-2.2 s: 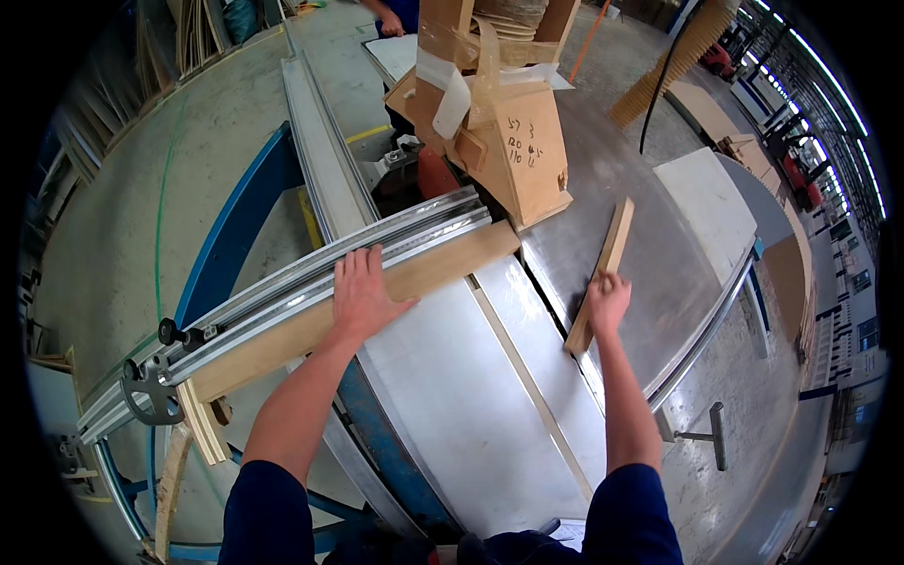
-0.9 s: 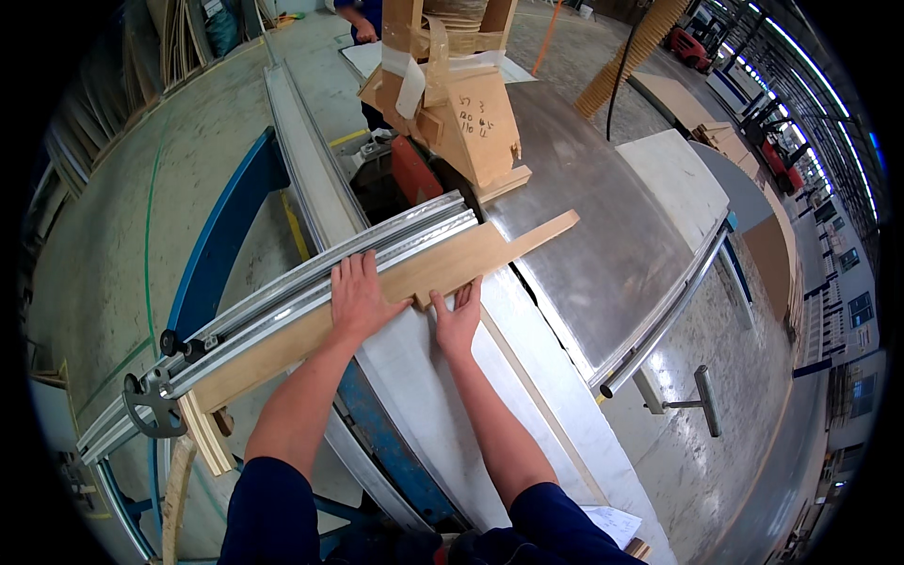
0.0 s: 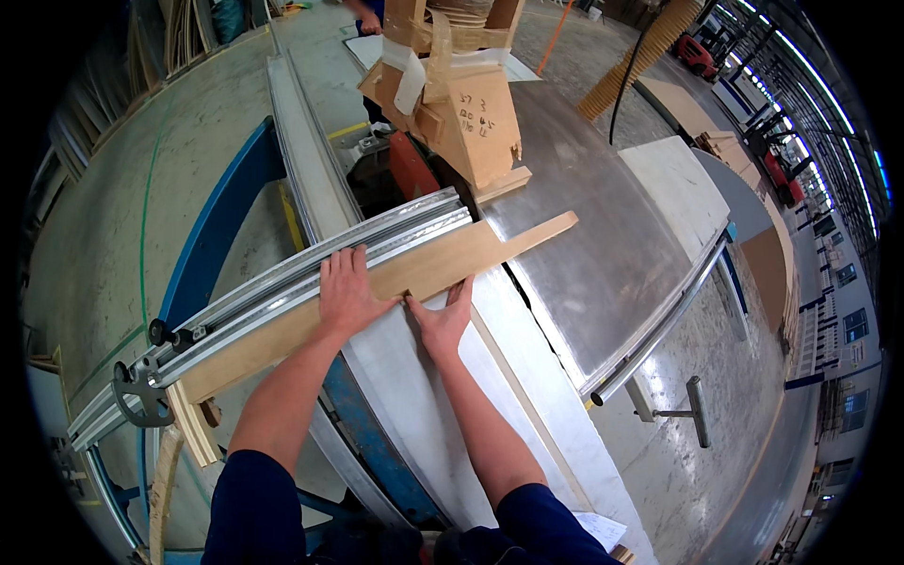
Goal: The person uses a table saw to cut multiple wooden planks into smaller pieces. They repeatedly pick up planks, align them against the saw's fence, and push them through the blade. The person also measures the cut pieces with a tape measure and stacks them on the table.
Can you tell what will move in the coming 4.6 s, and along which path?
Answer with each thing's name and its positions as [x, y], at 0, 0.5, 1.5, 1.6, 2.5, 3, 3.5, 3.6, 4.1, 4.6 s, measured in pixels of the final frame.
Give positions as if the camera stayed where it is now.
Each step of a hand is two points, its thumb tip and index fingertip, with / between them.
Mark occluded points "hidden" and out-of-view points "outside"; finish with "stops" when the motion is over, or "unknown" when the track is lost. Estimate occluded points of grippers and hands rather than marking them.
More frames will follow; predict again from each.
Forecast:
short wooden stick: [494, 256] [496, 252] [492, 250] [492, 250] [454, 266] [469, 297] [533, 238] [534, 214] [530, 170] [530, 170]
sliding saw table with aluminium fence: [308, 278] [315, 275] [311, 277] [310, 278] [284, 287] [283, 289] [278, 289] [282, 288] [270, 296] [225, 331]
right hand: [406, 297]/[470, 270] [405, 297]/[465, 268] [404, 290]/[463, 262] [404, 289]/[464, 261] [416, 274]/[470, 264] [462, 307]/[472, 306] [558, 250]/[554, 244] [560, 227]/[553, 222] [599, 252]/[616, 247] [410, 381]/[406, 342]

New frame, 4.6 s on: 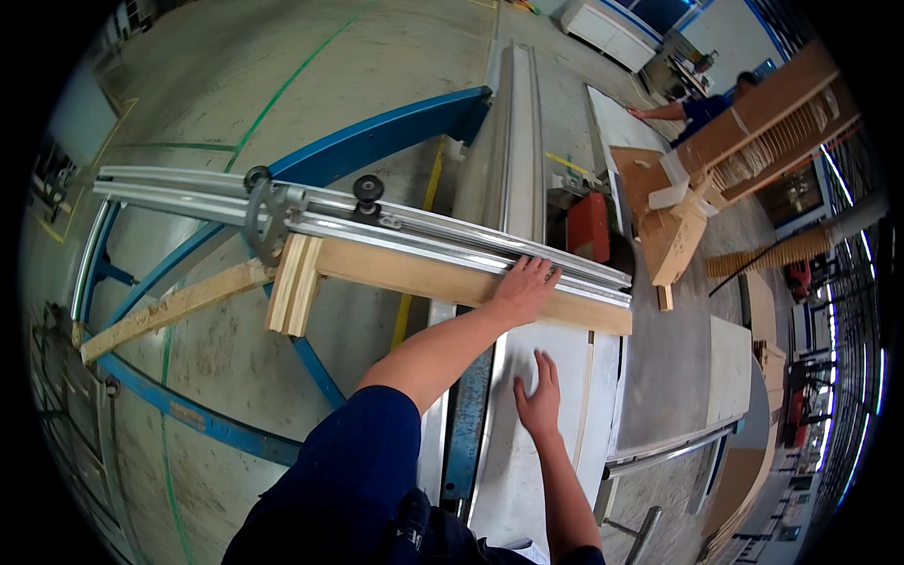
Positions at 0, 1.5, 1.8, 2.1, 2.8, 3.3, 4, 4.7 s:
long wooden strip: [477, 295] [510, 397] [487, 502] outside outside outside outside outside
long wooden strip: [480, 280] [522, 380] [505, 493] outside outside outside outside outside
bundle of short wood blocks: [292, 284] [313, 433] outside [401, 475] [453, 556] [447, 549] [473, 561] [464, 495]
sliding saw table with aluminium fence: [403, 233] [465, 283] stops
left hand: [536, 307]/[555, 269] [286, 356]/[266, 314] [391, 397]/[394, 361] [413, 481]/[426, 462] [439, 560]/[452, 533] [436, 560]/[442, 527] outside/[475, 542] [452, 509]/[448, 471]
right hand: [519, 380]/[539, 352] [542, 473]/[551, 458] outside outside outside outside outside outside

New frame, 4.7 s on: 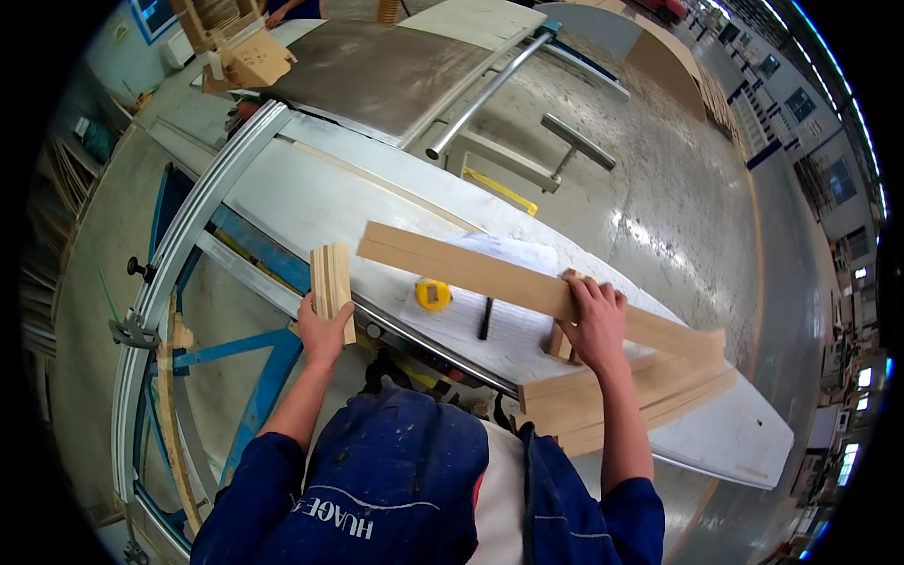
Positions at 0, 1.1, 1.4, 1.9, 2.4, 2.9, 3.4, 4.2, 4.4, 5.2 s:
long wooden strip: [544, 301] [441, 243] [444, 250] [439, 245] [443, 238] stops
long wooden strip: [549, 285] [437, 221] stops
bundle of short wood blocks: [332, 288] [278, 240] [278, 242] [277, 242] stops
yellow tape measure: [432, 294] [432, 294] [432, 294] [432, 294] [432, 294] [448, 299] [411, 308] [301, 272] [315, 267] [317, 264]
left hand: [348, 306]/[314, 293] [299, 272]/[267, 248] [298, 275]/[267, 249] [299, 274]/[267, 250] [292, 269]/[258, 246] [443, 324]/[452, 295] [414, 326]/[422, 294] [327, 257]/[324, 271] [342, 252]/[338, 266] [344, 248]/[336, 258]
right hand: [563, 321]/[569, 279] [446, 245]/[457, 205] [454, 249]/[447, 225] [453, 248]/[445, 223] [475, 247]/[481, 225] [472, 306]/[474, 295] [434, 313]/[434, 311] [473, 247]/[476, 246] [442, 258]/[460, 245] [459, 258]/[471, 237]

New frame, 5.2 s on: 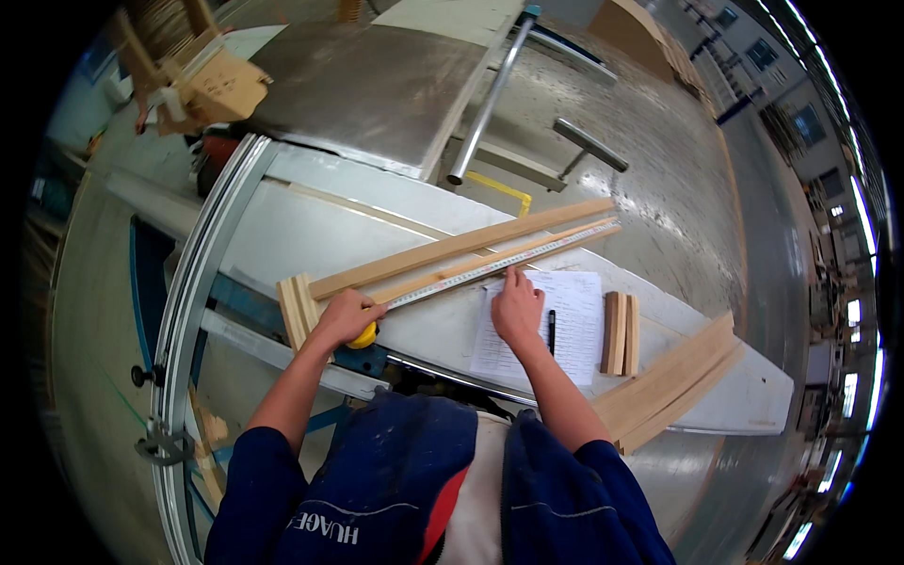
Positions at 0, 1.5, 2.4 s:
yellow tape measure: [362, 333] [269, 355] [507, 381]
left hand: [387, 308]/[375, 317] [286, 336]/[288, 339] [518, 353]/[520, 327]
right hand: [505, 294]/[513, 270] [523, 296]/[528, 269] [522, 348]/[491, 344]

